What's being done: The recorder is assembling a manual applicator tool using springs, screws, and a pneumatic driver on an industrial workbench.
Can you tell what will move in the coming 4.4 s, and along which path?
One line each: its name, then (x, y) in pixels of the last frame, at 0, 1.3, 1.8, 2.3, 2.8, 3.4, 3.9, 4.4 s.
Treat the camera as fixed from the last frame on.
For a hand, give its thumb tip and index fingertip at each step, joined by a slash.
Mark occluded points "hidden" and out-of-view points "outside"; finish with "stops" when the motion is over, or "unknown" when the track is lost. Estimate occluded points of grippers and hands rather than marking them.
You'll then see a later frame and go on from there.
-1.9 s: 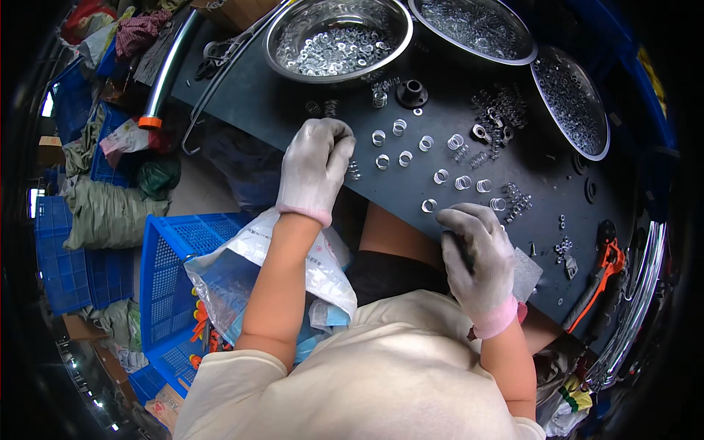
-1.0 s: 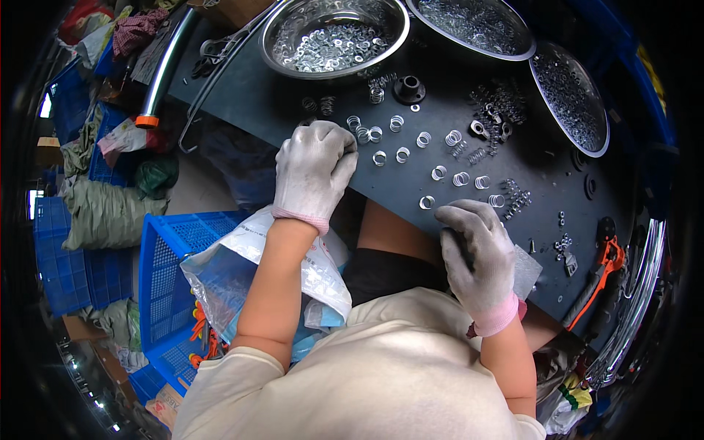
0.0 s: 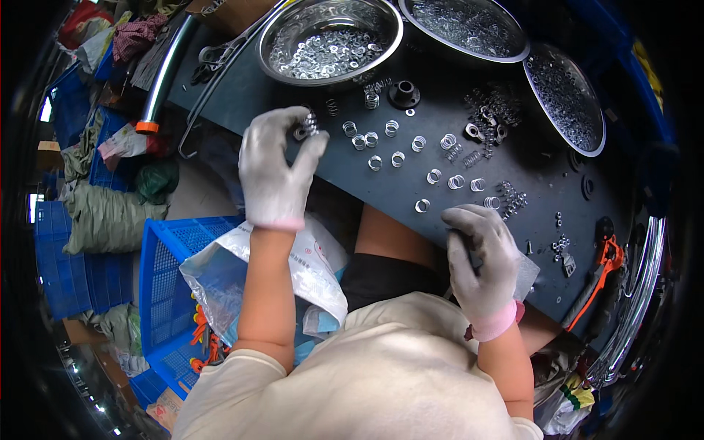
silver coil spring: (310, 124) (454, 221) (459, 221) (461, 221) (452, 231) (326, 140) (450, 227) (340, 145)
silver coil spring: hidden (466, 222) (468, 224) (466, 229) (464, 235) (479, 238) (490, 248) (501, 259)
left hand: (324, 141)/(305, 119) (445, 228)/(450, 210) (440, 227)/(443, 218) (444, 230)/(444, 219) (436, 232)/(436, 221) (311, 141)/(307, 136) (433, 228)/(432, 226) (335, 156)/(333, 149)
right hand: (456, 234)/(452, 214) (465, 221)/(457, 215) (462, 229)/(462, 219) (459, 238)/(477, 223) (457, 243)/(469, 221) (474, 245)/(477, 227) (458, 229)/(439, 226) (479, 265)/(485, 245)

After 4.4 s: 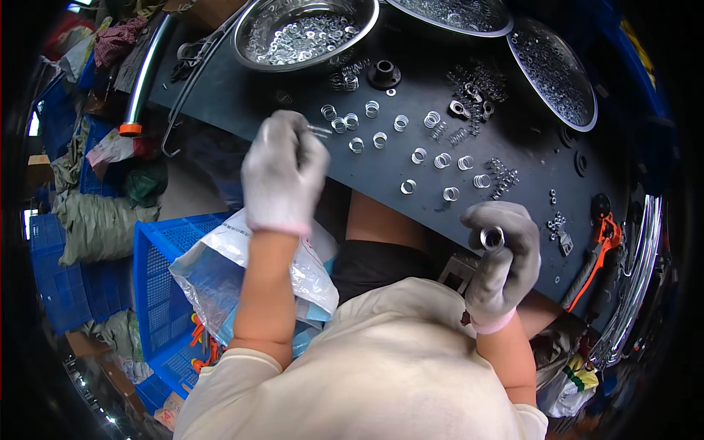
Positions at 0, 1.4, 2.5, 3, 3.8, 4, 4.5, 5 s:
dark coil spring: hidden hidden hidden hidden (519, 133) (499, 150) (468, 168) hidden
thin steel coil spring: hidden hidden (353, 79) (375, 75) (313, 123) (323, 128) (306, 136) (306, 136)
left hand: (314, 141)/(312, 134) (272, 104)/(258, 91) (347, 88)/(343, 79) (359, 87)/(355, 77) (304, 124)/(298, 119) (311, 143)/(302, 131) (273, 293)/(270, 284) (407, 249)/(405, 232)
right hand: (470, 244)/(475, 223) (431, 94)/(428, 79) (502, 156)/(493, 141) (504, 191)/(497, 170) (517, 148)/(536, 128) (498, 161)/(516, 132) (453, 184)/(466, 151) (505, 343)/(501, 334)

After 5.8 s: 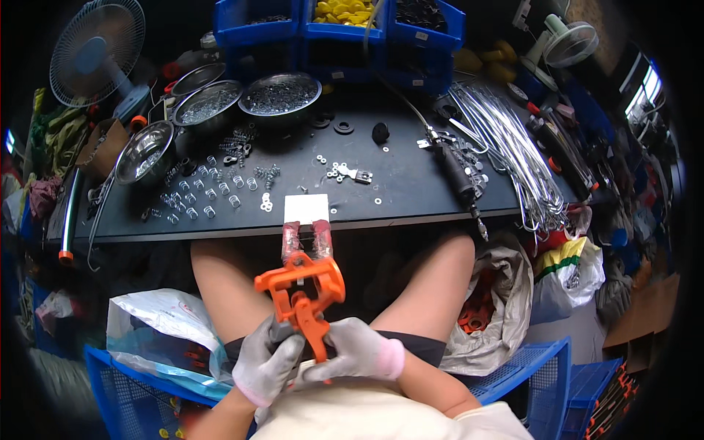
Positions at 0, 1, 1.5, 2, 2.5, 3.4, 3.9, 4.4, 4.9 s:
orange caulking gun frame with grey handle: (301, 299) (331, 290) (335, 294) (320, 297) (320, 302) (316, 266) (311, 265) (305, 263) (305, 264)
grey metal release plate: hidden hidden hidden hidden hidden (397, 264) (338, 282) (320, 302) (312, 314)
dark coil spring: hidden (349, 327) (338, 322) (328, 323) (306, 336) (317, 298) (312, 298) (309, 295) (304, 295)
left hand: (299, 341)/(300, 314) (324, 333)/(324, 297) (320, 335)/(323, 307) (316, 331)/(315, 313) (304, 326)/(311, 326) (306, 299)/(318, 292) (298, 299)/(308, 288) (296, 297)/(301, 285) (294, 297)/(300, 286)
right hand: (312, 368)/(317, 351) (339, 342)/(350, 321) (337, 331)/(352, 319) (328, 327)/(333, 319) (488, 184)/(500, 175) (398, 268)/(386, 246) (343, 305)/(327, 272) (321, 304)/(321, 293) (316, 311)/(313, 304)

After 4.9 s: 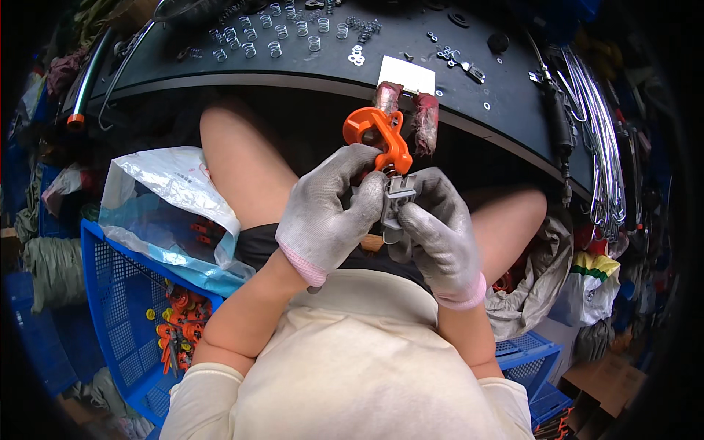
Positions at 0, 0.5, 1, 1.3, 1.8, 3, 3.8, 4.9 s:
orange caulking gun frame with grey handle: (380, 143) (384, 140) (363, 149) (292, 184) (251, 184) (303, 117) (477, 158) (421, 49)
grey metal release plate: (397, 203) (397, 189) (378, 193) (305, 231) (265, 229) (318, 155) (475, 211) (422, 90)
small dark metal push plate: hidden hidden hidden hidden (316, 1) (419, 9) hidden hidden
left hand: (376, 174)/(382, 164) (377, 174)/(382, 159) (388, 246)/(372, 166) (317, 255)/(306, 194) (282, 247)/(257, 189) (323, 183)/(299, 98) (450, 215)/(512, 120) (413, 114)/(414, 35)
right hand: (410, 202)/(400, 191) (413, 185)/(403, 187) (391, 207)/(391, 200) (380, 21)/(378, 26) (321, 15)/(324, 4) (430, 6)/(424, 5) (504, 185)/(514, 180) (617, 264)/(612, 237)

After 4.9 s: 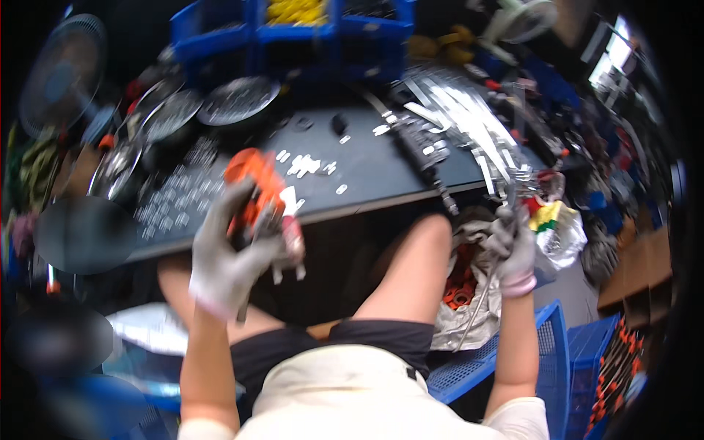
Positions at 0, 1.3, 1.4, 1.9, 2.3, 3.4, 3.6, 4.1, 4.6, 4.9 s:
orange caulking gun frame with grey handle: (255, 196) (210, 173) (215, 175) (186, 144) (177, 149) (219, 150) (202, 150) (188, 153) (215, 164) (217, 173)
grey metal release plate: (267, 223) (227, 195) (232, 196) (174, 174) (158, 201) (224, 197) (207, 186) (196, 188) (232, 197) (233, 201)
long hooked steel rod: (493, 269) (337, 244) (330, 269) (376, 240) (379, 240) (412, 236) (411, 237) (405, 243) (366, 251) (348, 273)
small dark metal push plate: hidden hidden hidden hidden hidden (224, 147) (204, 146) (189, 144) hidden hidden
left hand: (268, 244)/(249, 186) (238, 214)/(212, 165) (239, 215)/(219, 167) (200, 179)/(190, 141) (222, 215)/(197, 144) (275, 226)/(213, 135) (262, 218)/(201, 133) (249, 208)/(178, 136) (253, 212)/(217, 158) (250, 219)/(217, 169)
right hand: (528, 218)/(508, 204) (356, 269)/(338, 238) (351, 276)/(328, 250) (399, 269)/(384, 222) (406, 287)/(389, 224) (442, 290)/(440, 235) (461, 282)/(446, 248) (459, 289)/(435, 257) (414, 287)/(380, 254) (373, 292)/(351, 254)

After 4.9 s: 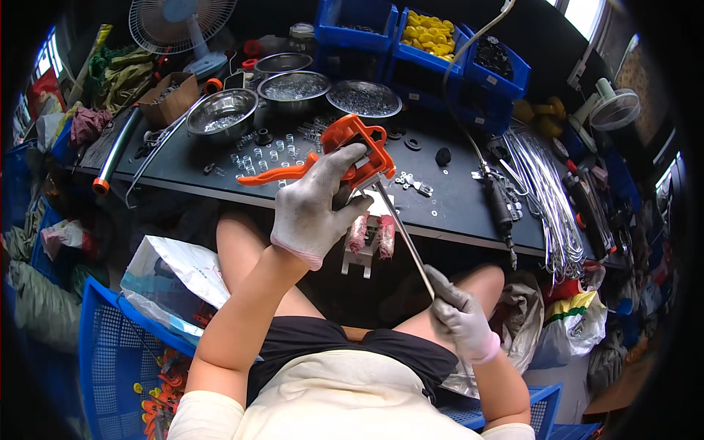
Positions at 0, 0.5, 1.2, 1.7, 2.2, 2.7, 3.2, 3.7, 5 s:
orange caulking gun frame with grey handle: (352, 154) (298, 149) (351, 208) (380, 221) (310, 219) (156, 243) (214, 213) (291, 204) (360, 248)
grey metal release plate: (368, 183) (321, 170) (360, 236) (414, 252) (452, 191) (457, 186) stops
long hooked steel rod: (427, 282) (414, 265) (381, 220) (458, 233) (468, 195) (350, 321) (371, 336) stops
dark coil spring: hidden hidden hidden hidden hidden hidden hidden (436, 161) (360, 276)
left hand: (362, 205)/(357, 150) (316, 186)/(297, 140) (377, 260)/(341, 203) (394, 253)/(372, 209) (318, 242)/(298, 210) (255, 232)/(239, 212) (254, 239)/(227, 209) (311, 230)/(280, 206) (349, 282)/(351, 241)
right hand: (434, 307)/(427, 269) (442, 297)/(428, 270) (400, 234)/(382, 230) (434, 237)/(423, 240) (450, 179)/(461, 180) (364, 321)/(348, 303) (487, 148)/(488, 145) (449, 171)/(449, 154) (359, 282)/(365, 276)

